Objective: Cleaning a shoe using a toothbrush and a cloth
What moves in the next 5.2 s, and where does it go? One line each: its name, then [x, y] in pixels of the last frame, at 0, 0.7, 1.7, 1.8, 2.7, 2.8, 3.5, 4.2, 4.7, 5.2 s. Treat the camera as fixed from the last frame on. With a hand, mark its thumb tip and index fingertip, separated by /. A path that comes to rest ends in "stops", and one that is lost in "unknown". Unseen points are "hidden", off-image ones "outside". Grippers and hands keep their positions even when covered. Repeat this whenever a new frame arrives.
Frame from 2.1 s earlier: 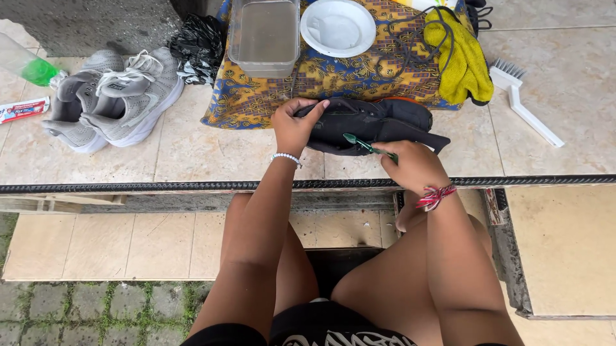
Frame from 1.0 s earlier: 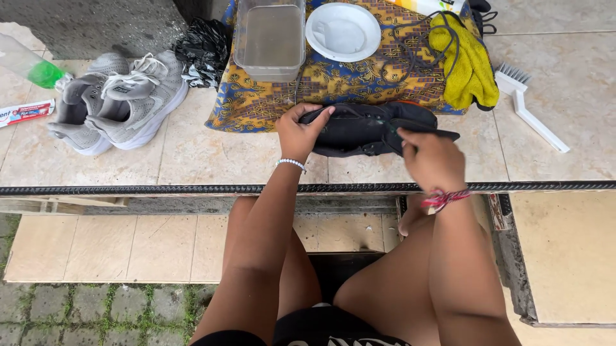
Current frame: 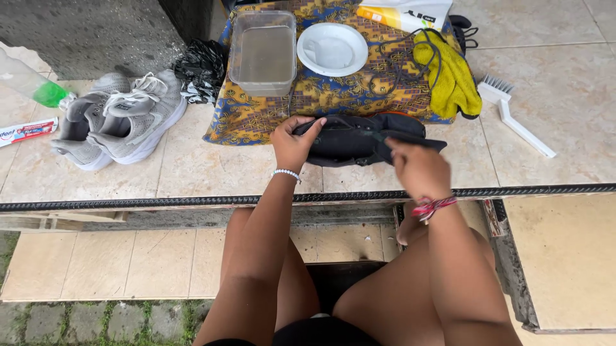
green toothbrush: [390, 142] [376, 145] [371, 130] [360, 146] [337, 151] [376, 147] [355, 146] [339, 149] [335, 149] [347, 147]
right hand: [397, 155]/[387, 147] [385, 159]/[376, 157] [384, 145]/[374, 133] [369, 159]/[360, 155] [346, 156]/[337, 152] [382, 151]/[372, 145] [366, 152]/[354, 146] [349, 157]/[339, 149] [349, 157]/[334, 148] [358, 158]/[347, 148]

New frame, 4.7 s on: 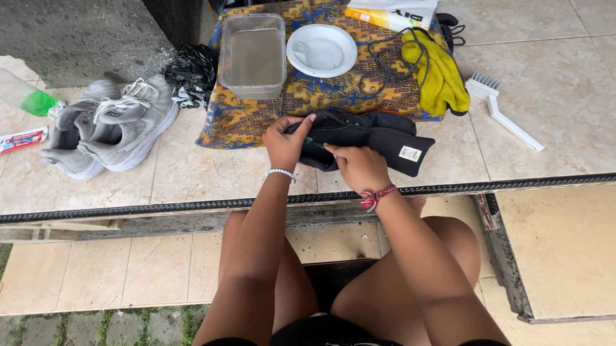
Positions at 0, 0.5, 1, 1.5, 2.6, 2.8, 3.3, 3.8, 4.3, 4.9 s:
green toothbrush: [327, 148] [339, 147] [346, 149] [357, 139] [359, 143] [369, 143] [363, 133] [371, 134] [371, 136] [364, 134]
right hand: [341, 156]/[326, 148] [350, 156]/[339, 147] [357, 144]/[345, 143] [367, 134]/[358, 131] [365, 143]/[358, 137] [380, 142]/[375, 134] [372, 132]/[368, 124] [381, 130]/[375, 124] [381, 131]/[373, 126] [373, 134]/[367, 126]

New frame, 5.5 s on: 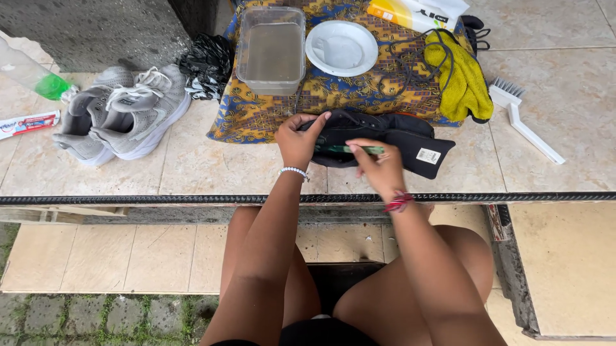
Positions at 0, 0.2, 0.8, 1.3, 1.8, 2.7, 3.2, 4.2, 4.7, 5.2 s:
green toothbrush: [348, 149] [373, 132] [384, 137] [393, 138] [374, 136] [391, 131] [388, 133] [385, 137] [389, 136] [357, 90]
left hand: [329, 116]/[319, 119] [329, 116]/[319, 120] [333, 133]/[318, 123] [332, 122]/[318, 123] [332, 120]/[318, 123] stops
right hand: [353, 149]/[349, 141] [383, 131]/[377, 126] [395, 135]/[389, 128] [404, 135]/[398, 127] [384, 133]/[378, 126] [399, 126]/[395, 120] [398, 130]/[393, 123] [394, 133]/[389, 129] [401, 132]/[396, 124] [396, 82]/[368, 70]

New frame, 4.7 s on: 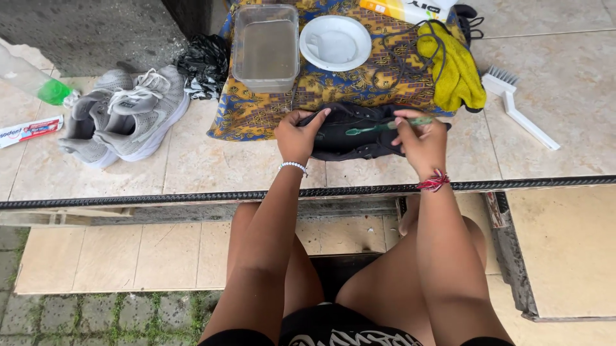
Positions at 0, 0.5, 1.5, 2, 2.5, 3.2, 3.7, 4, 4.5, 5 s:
green toothbrush: [388, 126] [355, 82] [301, 60] [368, 93] [355, 127] [376, 133] [369, 147] [376, 131] [389, 129] [380, 130]
right hand: [400, 122]/[394, 114] [392, 73]/[365, 62] [309, 51]/[296, 69] [415, 82]/[399, 73] [373, 123]/[360, 119] [390, 141]/[382, 135] [378, 152]/[369, 145] [386, 140]/[379, 133] [397, 136]/[391, 128] [389, 140]/[382, 132]

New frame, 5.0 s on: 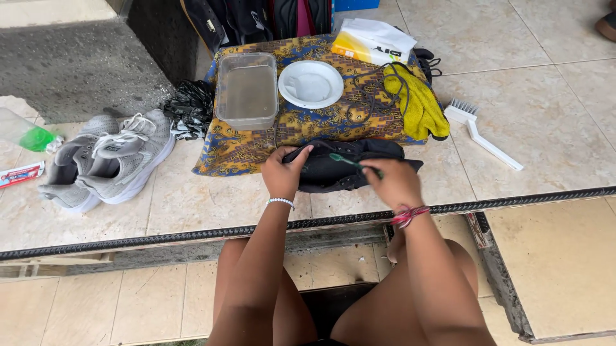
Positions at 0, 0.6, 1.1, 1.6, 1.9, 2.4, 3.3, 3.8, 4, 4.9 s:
green toothbrush: [357, 165] [326, 180] [326, 180] [350, 171] [340, 179] [330, 171] [327, 174] [328, 174] [338, 173] [344, 169]
right hand: [365, 174]/[359, 166] [332, 186]/[322, 179] [336, 185]/[328, 180] [358, 178]/[350, 177] [351, 190]/[341, 186] [342, 181]/[334, 175] [339, 180]/[328, 176] [334, 178]/[326, 174] [350, 178]/[339, 173] [352, 179]/[354, 173]

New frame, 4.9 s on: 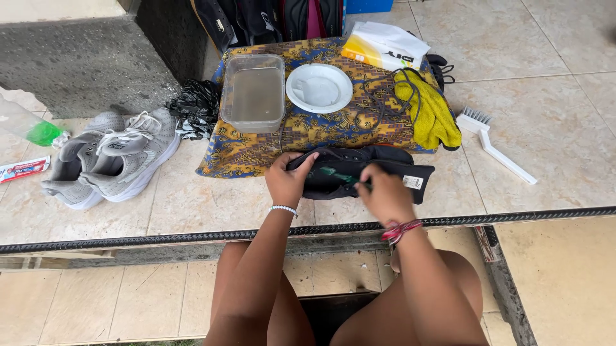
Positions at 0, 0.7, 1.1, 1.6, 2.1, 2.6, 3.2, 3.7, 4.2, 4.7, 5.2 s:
green toothbrush: [348, 179] [333, 185] [329, 184] [330, 183] [330, 186] [336, 180] [369, 178] [368, 178] [379, 181] [372, 178] [354, 181]
left hand: [315, 156]/[302, 156] [314, 156]/[301, 156] [313, 155]/[301, 157] [315, 156]/[302, 156] [315, 156]/[302, 155] [316, 156]/[303, 156] [317, 157]/[303, 157] [300, 170]/[300, 158] [297, 171]/[297, 160] stops
right hand: [356, 189]/[359, 183] [349, 187]/[349, 181] [340, 191]/[339, 187] [341, 190]/[341, 187] [342, 189]/[340, 184] [351, 181]/[350, 177] [387, 180]/[387, 176] [387, 180]/[386, 177] [397, 183]/[396, 179] [392, 183]/[391, 180] [370, 188]/[367, 182]

